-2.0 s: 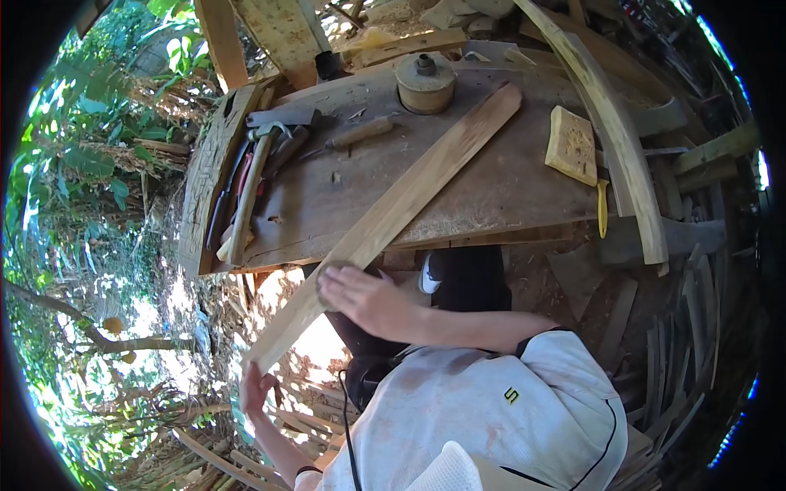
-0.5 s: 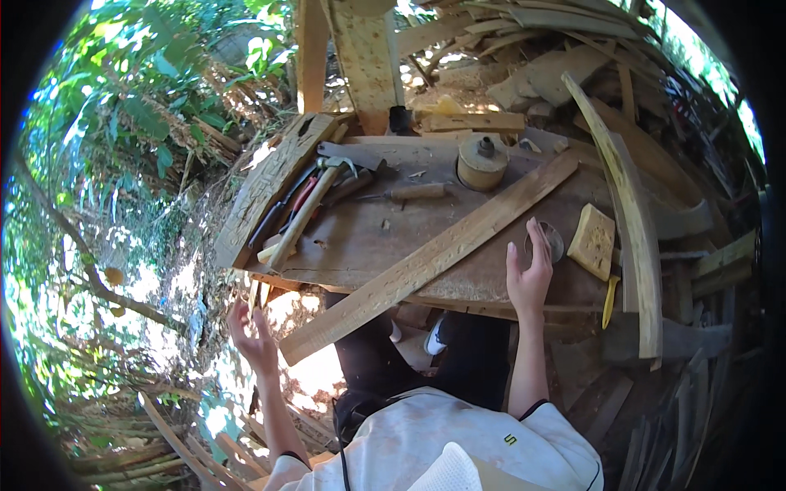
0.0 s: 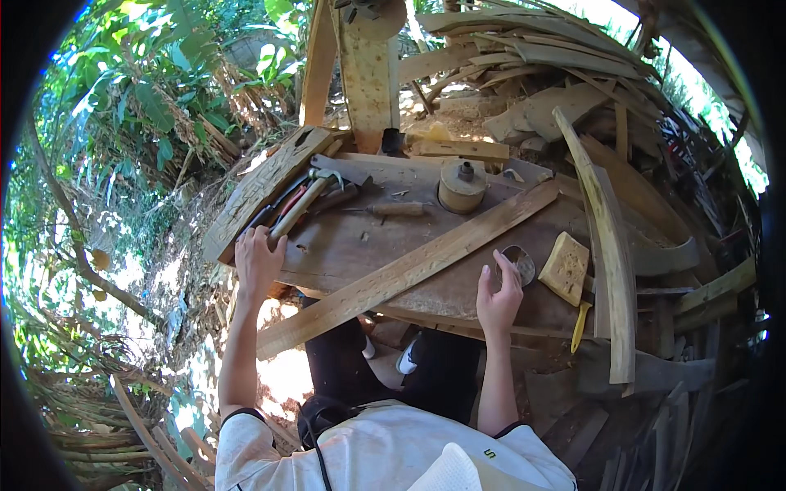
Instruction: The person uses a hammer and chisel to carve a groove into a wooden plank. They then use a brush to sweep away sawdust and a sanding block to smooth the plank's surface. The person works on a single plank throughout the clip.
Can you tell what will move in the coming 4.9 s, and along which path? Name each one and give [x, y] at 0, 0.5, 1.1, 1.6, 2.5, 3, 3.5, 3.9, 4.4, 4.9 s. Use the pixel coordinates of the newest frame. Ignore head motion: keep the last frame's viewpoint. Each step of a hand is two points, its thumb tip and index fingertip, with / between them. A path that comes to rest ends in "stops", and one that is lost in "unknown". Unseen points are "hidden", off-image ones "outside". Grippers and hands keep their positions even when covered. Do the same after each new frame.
claw hammer with wooden handle: [301, 205] [305, 204] [385, 225] [506, 295] [509, 294] [513, 293] [511, 295] [514, 292] [521, 287] [534, 278]
chisel with wooden handle: [383, 210] [383, 210] [383, 210] [383, 210] [413, 278] [354, 278] [355, 298] [466, 288] [483, 270] [474, 268]
left hand: [284, 238]/[266, 230] [295, 234]/[277, 233] [360, 278]/[345, 268] [436, 312]/[433, 288] [427, 299]/[431, 258] [370, 286]/[363, 256] [413, 334]/[393, 318] [500, 344]/[475, 329] [514, 325]/[509, 296] [503, 341]/[519, 305]
right hand: [487, 268]/[497, 253] [487, 268]/[494, 255] [460, 287]/[468, 264] [492, 291]/[494, 280] [500, 287]/[497, 277] [503, 287]/[498, 277] [503, 286]/[500, 276] [504, 286]/[502, 276] [504, 286]/[506, 278] [511, 289]/[515, 278]

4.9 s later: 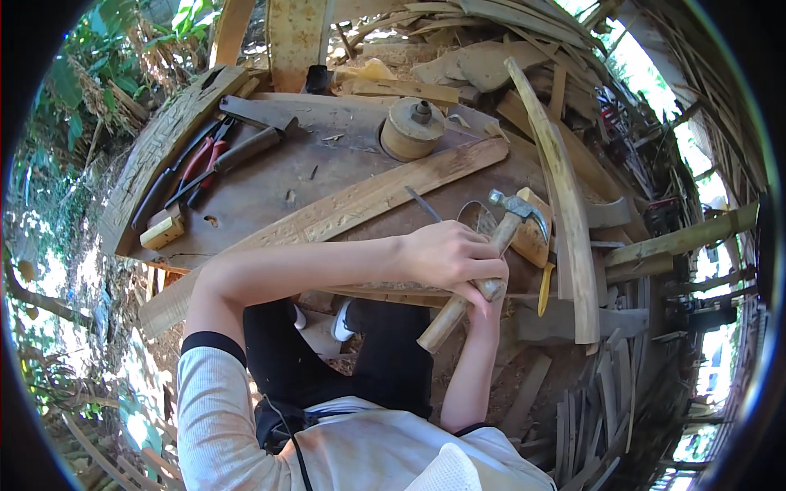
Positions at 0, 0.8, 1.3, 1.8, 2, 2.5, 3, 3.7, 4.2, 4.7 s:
claw hammer with wooden handle: [500, 239] [536, 370] [485, 394] [482, 392] [472, 370] [464, 364] [463, 364] [460, 363] [455, 366] [455, 366]
chisel with wooden handle: [451, 236] [450, 242] [444, 247] [440, 248] stops
left hand: [482, 318]/[497, 275] [467, 283]/[469, 274] [465, 290]/[464, 280] [459, 293]/[459, 283] [457, 293]/[459, 283] [456, 295]/[458, 285] [459, 292]/[458, 282] [473, 280]/[452, 279] [477, 278]/[450, 276] [479, 275]/[449, 271]
right hand: [475, 253]/[476, 238] [548, 392]/[518, 362] [469, 411]/[466, 370] [475, 415]/[467, 379] [465, 382]/[452, 359] [450, 385]/[447, 363] [451, 379]/[447, 362] [443, 373]/[442, 359] [427, 369]/[432, 360] [424, 366]/[430, 359]

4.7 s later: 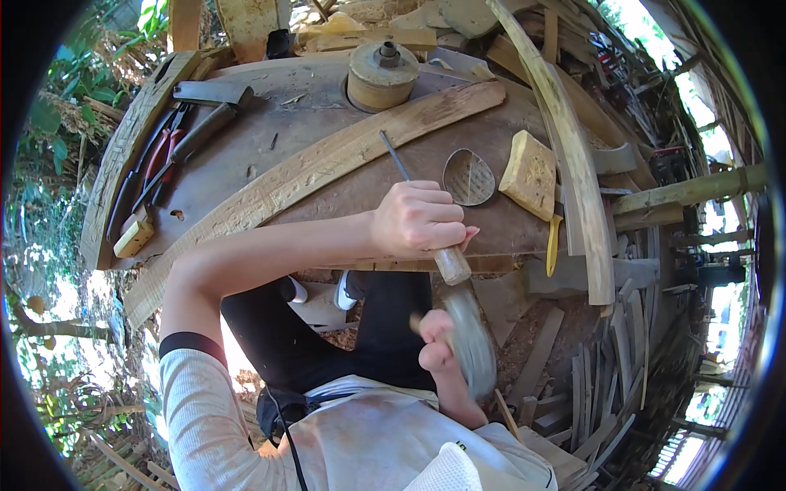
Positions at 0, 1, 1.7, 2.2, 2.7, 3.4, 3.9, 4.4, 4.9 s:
claw hammer with wooden handle: [456, 339] [475, 332] [467, 349] [474, 379] [460, 346] [489, 376] [485, 325] [459, 334] [465, 340]
chisel with wooden handle: [420, 201] [426, 197] [422, 202] [421, 200] [421, 206] [434, 186] [435, 189] [432, 194] [432, 195]
left hand: [473, 235]/[437, 234] [449, 252]/[442, 237] [448, 259]/[446, 244] [443, 253]/[441, 241] [441, 263]/[437, 244] [455, 231]/[456, 224] [459, 234]/[458, 225] [455, 246]/[454, 232] [456, 250]/[452, 234]
right hand: [421, 341]/[429, 331] [480, 347]/[451, 333] [463, 372]/[441, 342] [453, 383]/[449, 370] [441, 352]/[437, 342] [476, 400]/[472, 361] [474, 336]/[466, 313] [435, 332]/[438, 324] [444, 337]/[443, 328]

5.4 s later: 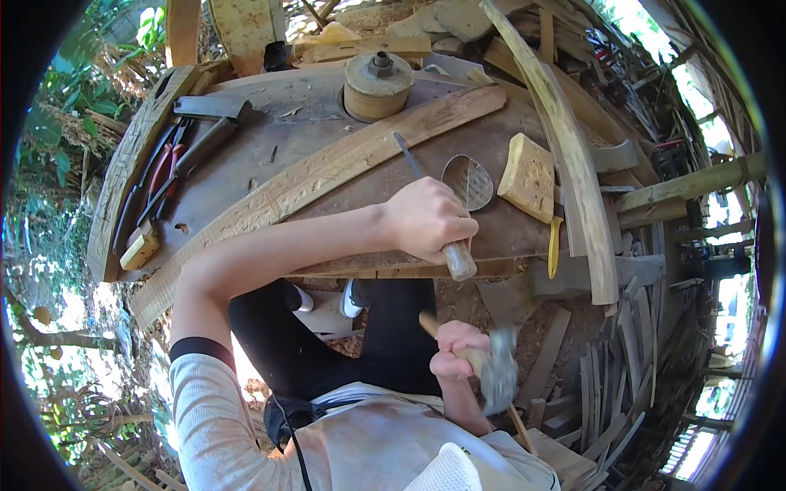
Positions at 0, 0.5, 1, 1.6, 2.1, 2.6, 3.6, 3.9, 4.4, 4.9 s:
claw hammer with wooden handle: [474, 358] [463, 336] [448, 330] [444, 335] [521, 383] [484, 343] [462, 336] [453, 337] [463, 340] [481, 363]
chisel with wooden handle: [431, 201] [430, 197] [390, 223] [423, 206] [426, 199] [426, 200] [427, 199] [398, 212] [420, 212] [421, 208]
left hand: [455, 254]/[452, 239] [457, 250]/[454, 237] [421, 275]/[416, 262] [451, 244]/[451, 238] [454, 236]/[453, 228] [452, 240]/[452, 230] [456, 244]/[453, 234] [428, 263]/[427, 252] [448, 259]/[447, 247] [449, 256]/[446, 243]
right hand: [452, 344]/[448, 340] [442, 336]/[438, 340] [425, 332]/[432, 326] [424, 334]/[430, 333] [521, 423]/[500, 363] [493, 384]/[469, 335] [465, 363]/[449, 331] [452, 355]/[434, 340] [466, 366]/[446, 331] [478, 399]/[461, 346]

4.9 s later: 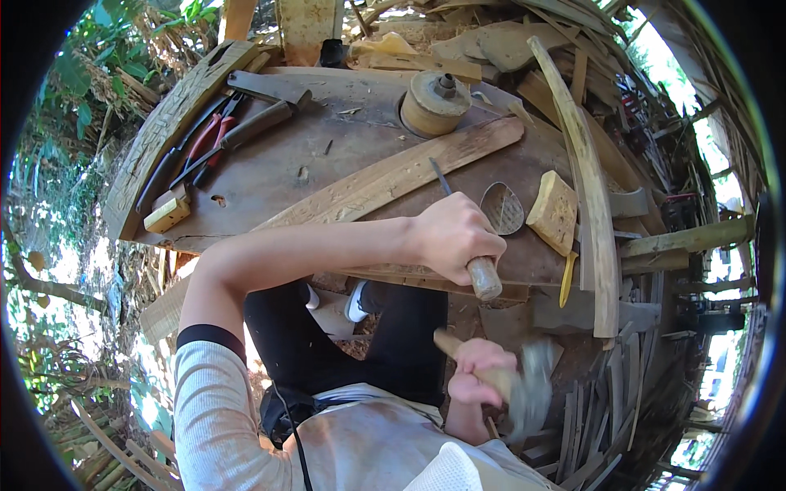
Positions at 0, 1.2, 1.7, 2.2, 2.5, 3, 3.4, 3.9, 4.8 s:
claw hammer with wooden handle: [495, 374] [472, 351] [496, 363] [491, 351] [472, 342] [476, 333] [483, 334] [483, 335] [474, 372]
chisel with wooden handle: [462, 225] [456, 165] [455, 219] [455, 210] [456, 207] [448, 212] [453, 221] [456, 203] [457, 217]
left hand: [480, 272]/[480, 260] [491, 171]/[469, 176] [468, 263]/[469, 251] [473, 248]/[473, 241] [472, 251]/[476, 242] [463, 267]/[463, 253] [467, 273]/[470, 260] [480, 239]/[475, 233] [474, 266]/[475, 256]
right hand: [490, 407]/[477, 357] [478, 368]/[450, 353] [504, 391]/[478, 352] [467, 375]/[468, 343] [435, 351]/[443, 349] [482, 345]/[458, 331] [499, 340]/[468, 328] [472, 353]/[466, 351] [452, 357]/[449, 355]

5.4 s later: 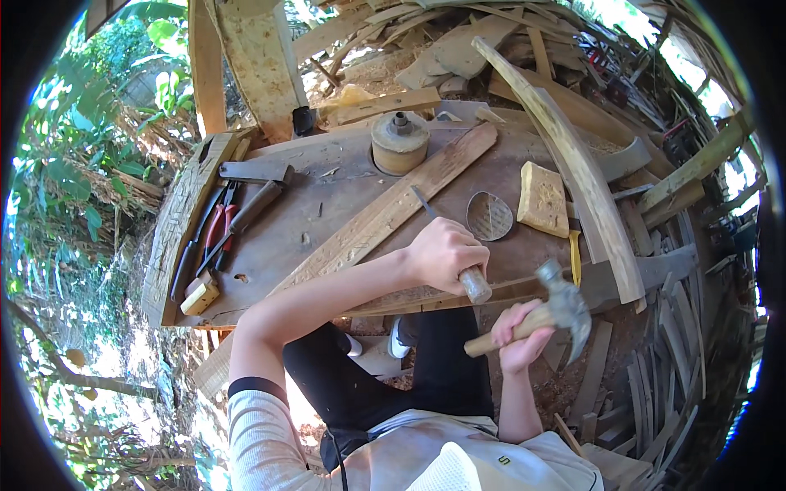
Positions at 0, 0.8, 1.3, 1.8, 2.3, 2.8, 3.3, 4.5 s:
claw hammer with wooden handle: [526, 325] [563, 273] [580, 269] [576, 224] [568, 218] [563, 227] [545, 372] [498, 373]
chisel with wooden handle: [448, 241] [437, 251] [438, 252] [438, 251] [424, 250] [434, 237] [445, 241] [443, 244]
left hand: [474, 283]/[470, 272] [462, 296]/[454, 282] [460, 295]/[454, 284] [458, 296]/[458, 285] [445, 288]/[450, 278] [462, 269]/[459, 261] [468, 277]/[465, 265] [469, 285]/[466, 275]
right hand: [554, 336]/[516, 320] [597, 281]/[549, 263] [633, 278]/[579, 252] [612, 228]/[563, 216] [601, 214]/[557, 209] [596, 231]/[551, 214] [541, 401]/[520, 359] [475, 371]/[475, 367]

